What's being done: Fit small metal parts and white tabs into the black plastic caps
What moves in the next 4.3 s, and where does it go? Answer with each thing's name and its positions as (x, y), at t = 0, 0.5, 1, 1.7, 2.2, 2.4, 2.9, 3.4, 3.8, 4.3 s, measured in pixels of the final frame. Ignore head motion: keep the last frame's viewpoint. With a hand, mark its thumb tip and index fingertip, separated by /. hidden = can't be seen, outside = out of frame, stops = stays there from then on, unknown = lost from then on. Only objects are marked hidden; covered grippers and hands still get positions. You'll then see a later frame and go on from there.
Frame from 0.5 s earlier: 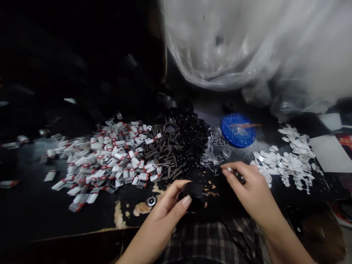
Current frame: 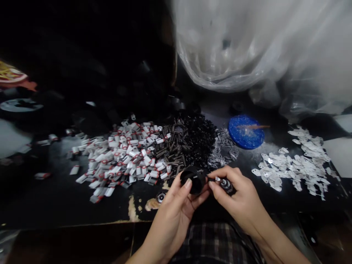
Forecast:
black plastic cap: (193, 180) (190, 184) (189, 180) (195, 191) (191, 193) (193, 194) (191, 194) (195, 190) (193, 185) (201, 183)
black-handled metal tool: (225, 185) (230, 191) (224, 194) (228, 195) (225, 205) (226, 207) (223, 205) (229, 173) (224, 189) (226, 195)
left hand: (191, 179)/(195, 173) (186, 182)/(188, 172) (186, 176)/(189, 175) (191, 187)/(196, 181) (192, 186)/(196, 182) (193, 186)/(196, 181) (188, 192)/(194, 186) (193, 187)/(197, 178) (192, 183)/(196, 175) (201, 192)/(201, 177)
right hand: (215, 181)/(211, 179) (214, 185)/(210, 183) (212, 186)/(203, 180) (208, 189)/(206, 190) (208, 195)/(204, 196) (211, 198)/(206, 198) (213, 212)/(205, 203) (225, 172)/(225, 174) (214, 186)/(214, 191) (215, 186)/(210, 190)

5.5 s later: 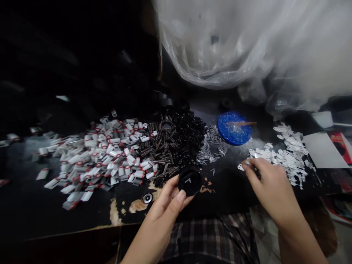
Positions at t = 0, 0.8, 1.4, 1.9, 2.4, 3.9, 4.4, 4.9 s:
black plastic cap: (190, 181) (180, 176) (189, 182) (188, 189) hidden hidden hidden hidden
black plastic cap: hidden hidden hidden hidden hidden (109, 189) (122, 190) (123, 183)
black-handled metal tool: (254, 169) (213, 191) (206, 201) (205, 214) (174, 204) hidden (160, 182) (161, 164)
flat white tab: (241, 167) (195, 182) (193, 184) (191, 191) hidden hidden hidden hidden
small metal pin: (188, 180) (178, 175) (187, 178) hidden hidden hidden hidden hidden
left hand: (179, 189)/(180, 174) (174, 181)/(182, 172) (185, 191)/(188, 178) (189, 189)/(185, 186) outside/(22, 245) (103, 190)/(107, 178) (116, 193)/(120, 179) (120, 183)/(124, 171)
right hand: (244, 165)/(243, 167) (202, 186)/(198, 187) (202, 189)/(193, 190) (199, 197)/(190, 201) (165, 200)/(155, 207) (147, 167)/(148, 170) (152, 183)/(147, 184) (161, 162)/(157, 163)

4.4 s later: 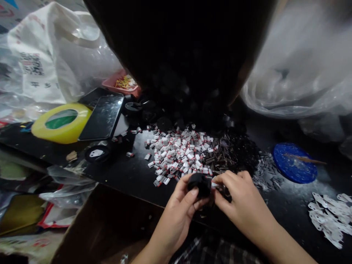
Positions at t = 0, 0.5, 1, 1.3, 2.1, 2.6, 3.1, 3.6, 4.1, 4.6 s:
black plastic cap: (199, 186) (198, 180) (207, 174) (208, 173) (220, 183) (227, 188) (225, 187) (248, 193) (246, 196) (250, 221)
black-handled metal tool: (224, 191) (222, 175) (239, 184) (242, 183) (261, 192) (325, 184) (312, 174) (303, 195) (295, 209) (286, 227)
white sleeve with red end: (213, 184) (213, 180) (222, 174) (223, 173) (237, 183) (306, 174) (300, 164) (273, 187) (264, 197) hidden
small metal spring: hidden hidden hidden hidden (244, 184) hidden hidden hidden (273, 199) hidden
left hand: (196, 186)/(197, 177) (198, 180)/(199, 171) (206, 173)/(208, 165) (208, 172)/(210, 166) (218, 183)/(216, 175) (227, 186)/(221, 176) (225, 185)/(219, 175) (247, 188)/(250, 185) (245, 197)/(248, 190) (247, 219)/(251, 216)
right hand: (216, 188)/(213, 188) (222, 173)/(218, 173) (231, 180)/(226, 180) (236, 179)/(234, 180) (242, 185)/(241, 186) (312, 176)/(314, 178) (305, 169)/(307, 172) (281, 185)/(280, 189) (269, 198)/(269, 201) (266, 220)/(264, 227)

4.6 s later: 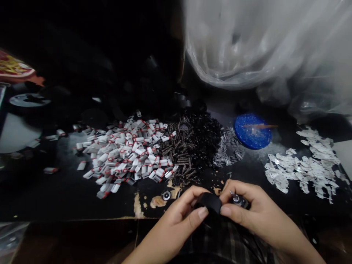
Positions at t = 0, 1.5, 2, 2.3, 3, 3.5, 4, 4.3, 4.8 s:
black plastic cap: (208, 205) (200, 190) (199, 194) (194, 190) (194, 197) (189, 195) (192, 197) (199, 191) (198, 184)
black-handled metal tool: (239, 201) (232, 195) (221, 205) (228, 197) (216, 209) (219, 201) (237, 184) (226, 172) (232, 190)
left hand: (205, 204)/(210, 198) (193, 188)/(197, 179) (197, 189)/(202, 180) (190, 183)/(195, 178) (193, 186)/(199, 181) (187, 185)/(191, 178) (186, 199)/(189, 185) (194, 190)/(196, 178) (195, 181)/(199, 174)
right hand: (220, 201)/(221, 206) (214, 188)/(212, 188) (211, 195)/(208, 195) (219, 194)/(209, 184) (210, 198)/(205, 198) (210, 204)/(201, 194) (228, 186)/(225, 188) (224, 169)/(223, 173) (219, 184)/(218, 189)

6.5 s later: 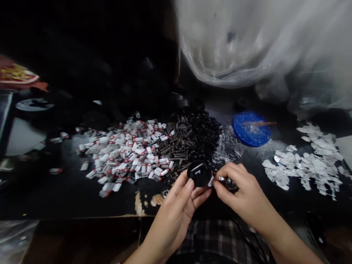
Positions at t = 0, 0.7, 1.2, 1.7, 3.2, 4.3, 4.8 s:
black plastic cap: (199, 174) (204, 178) (202, 184) hidden hidden hidden hidden
black plastic cap: hidden hidden hidden hidden (124, 135) (142, 179) (143, 180)
black-handled metal tool: (228, 183) (220, 197) (219, 211) (200, 201) (202, 197) hidden hidden
flat white tab: (211, 182) (206, 179) (204, 187) hidden hidden hidden hidden
left hand: (193, 178)/(200, 169) (199, 185)/(201, 174) (201, 183)/(198, 181) (79, 245)/(70, 232) (128, 146)/(110, 123) (140, 179)/(141, 167) (140, 180)/(143, 168)
right hand: (216, 182)/(216, 186) (213, 185)/(208, 186) (210, 195)/(204, 197) (184, 197)/(176, 202) (185, 194)/(179, 196) (176, 169)/(174, 170) (175, 169)/(173, 171)

